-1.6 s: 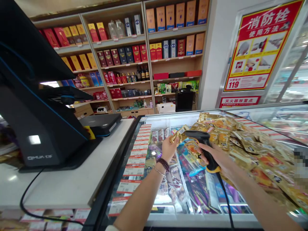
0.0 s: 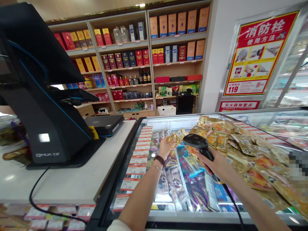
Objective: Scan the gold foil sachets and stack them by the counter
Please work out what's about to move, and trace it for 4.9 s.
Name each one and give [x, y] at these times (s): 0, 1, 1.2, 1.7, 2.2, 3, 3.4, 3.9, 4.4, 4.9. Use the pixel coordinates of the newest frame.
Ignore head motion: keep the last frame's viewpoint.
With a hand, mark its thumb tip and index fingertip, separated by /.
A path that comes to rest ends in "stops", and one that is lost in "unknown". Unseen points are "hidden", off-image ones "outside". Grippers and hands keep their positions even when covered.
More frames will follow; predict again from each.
black handheld barcode scanner: [201, 147] [183, 142] [165, 144] [149, 151] [171, 146] [233, 149] [219, 149] [212, 149] [181, 148] [180, 149]
gold foil sachet: [175, 139] [163, 133] [143, 142] [129, 153] [133, 157] stops
gold foil sachet: hidden hidden hidden hidden hidden [190, 141] [183, 141] [179, 135] [158, 138] [156, 139]
left hand: [177, 139]/[175, 138] [164, 135]/[163, 135] [146, 140]/[145, 140] [129, 154]/[125, 150] [158, 144]/[157, 138] [188, 143]/[187, 144] [185, 137]/[183, 138] [181, 134]/[177, 132] [162, 136]/[158, 133] [160, 138]/[157, 135]
right hand: [196, 152]/[202, 159] [179, 147]/[183, 150] [159, 150]/[164, 152] [142, 157]/[148, 158] [165, 150]/[168, 154] [221, 150]/[225, 157] [210, 151]/[214, 157] [204, 152]/[207, 158] [173, 154]/[177, 156] [174, 155]/[178, 159]

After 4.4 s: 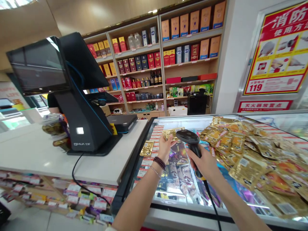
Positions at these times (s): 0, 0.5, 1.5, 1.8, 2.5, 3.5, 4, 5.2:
black handheld barcode scanner: [193, 144] [191, 145] [182, 147] [192, 147] [269, 155] [216, 145] [205, 146] [167, 147]
gold foil sachet: [170, 135] [168, 136] [146, 147] stops
gold foil sachet: hidden hidden hidden hidden hidden [185, 132] [182, 134] [145, 145]
left hand: [174, 133]/[170, 131] [172, 134]/[169, 132] [143, 145]/[139, 137] [166, 142]/[165, 136] [234, 151]/[229, 144] [181, 134]/[181, 134] [180, 135]/[177, 137] [140, 146]/[139, 140]
right hand: [185, 148]/[188, 151] [185, 150]/[190, 154] [175, 149]/[181, 155] [185, 148]/[190, 154] [254, 152]/[259, 162] [208, 149]/[215, 157] [198, 148]/[200, 152] [161, 151]/[166, 155]

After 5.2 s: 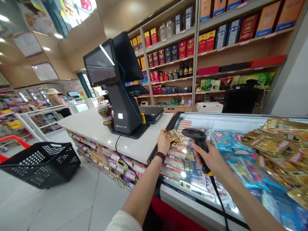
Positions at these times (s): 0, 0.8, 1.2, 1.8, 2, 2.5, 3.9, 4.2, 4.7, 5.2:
black handheld barcode scanner: [199, 141] [291, 148] outside outside outside [293, 160] [233, 139] [213, 136] [215, 138] [253, 138]
gold foil sachet: hidden hidden [274, 144] [253, 138] [246, 136] [248, 135] [187, 128] [171, 133] [173, 137] [172, 137]
left hand: [167, 136]/[166, 131] [244, 140]/[245, 132] [283, 154]/[274, 146] unknown
right hand: [192, 143]/[197, 149] [271, 146]/[275, 157] outside outside [292, 163]/[301, 176] [281, 164]/[289, 175] [223, 139]/[229, 145] [205, 136]/[211, 141] [206, 138]/[212, 142] [242, 136]/[249, 144]

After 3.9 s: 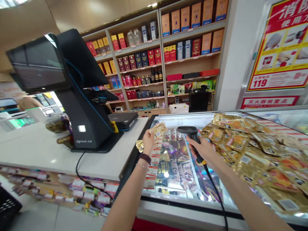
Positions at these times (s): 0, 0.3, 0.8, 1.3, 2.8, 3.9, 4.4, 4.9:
black handheld barcode scanner: [193, 137] [179, 136] [180, 138] [204, 133] [246, 143] [206, 140] [209, 140] hidden
gold foil sachet: [158, 132] [145, 139] [147, 143] [146, 144] [146, 144] [146, 144] [146, 144] hidden
gold foil sachet: hidden hidden hidden hidden [199, 131] [182, 134] [180, 133] [150, 142]
left hand: [154, 130]/[154, 131] [141, 139]/[142, 137] [140, 144]/[137, 139] [169, 133]/[168, 127] [195, 135]/[196, 135] [179, 136]/[179, 134] [178, 136]/[178, 134] [145, 142]/[148, 138]
right hand: [185, 138]/[191, 142] [172, 138]/[178, 141] [174, 139]/[179, 142] [197, 133]/[203, 139] [233, 141]/[239, 148] [199, 145]/[205, 150] [202, 144]/[209, 152] unknown

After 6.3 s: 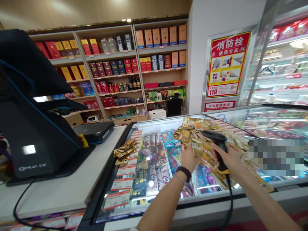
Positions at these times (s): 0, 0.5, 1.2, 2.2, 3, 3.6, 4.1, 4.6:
black handheld barcode scanner: [219, 143] [200, 141] [177, 144] [179, 146] [185, 143] [180, 143] [192, 142] [246, 141]
gold foil sachet: [194, 149] [172, 137] [160, 140] [161, 141] [143, 145] [129, 149] [130, 151] [132, 153]
left hand: [200, 159]/[194, 150] [171, 143]/[169, 139] [159, 144]/[158, 141] [159, 145]/[158, 142] unknown
right hand: [209, 143]/[215, 151] [193, 143]/[199, 149] [172, 151]/[178, 155] [174, 151]/[179, 155] [178, 146]/[184, 152] [174, 147]/[178, 151] [186, 143]/[190, 148] [234, 140]/[241, 149]

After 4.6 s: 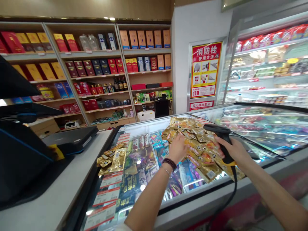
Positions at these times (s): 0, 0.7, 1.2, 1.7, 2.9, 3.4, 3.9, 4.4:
black handheld barcode scanner: [222, 137] [227, 146] [226, 145] [220, 144] [171, 144] [170, 144] [177, 141] [160, 143]
gold foil sachet: hidden hidden hidden [175, 136] [148, 139] [146, 140] [113, 152] [112, 157]
left hand: [187, 145]/[187, 138] [198, 155]/[194, 146] [194, 154]/[194, 148] [180, 141]/[182, 140] [155, 139]/[153, 140] [153, 140]/[151, 142] [117, 153]/[107, 148] [109, 160]/[106, 154]
right hand: [213, 137]/[219, 145] [217, 144]/[223, 152] [216, 144]/[222, 152] [211, 144]/[217, 151] [165, 146]/[171, 154] [164, 147]/[169, 152] [169, 143]/[174, 146] [154, 145]/[161, 150]

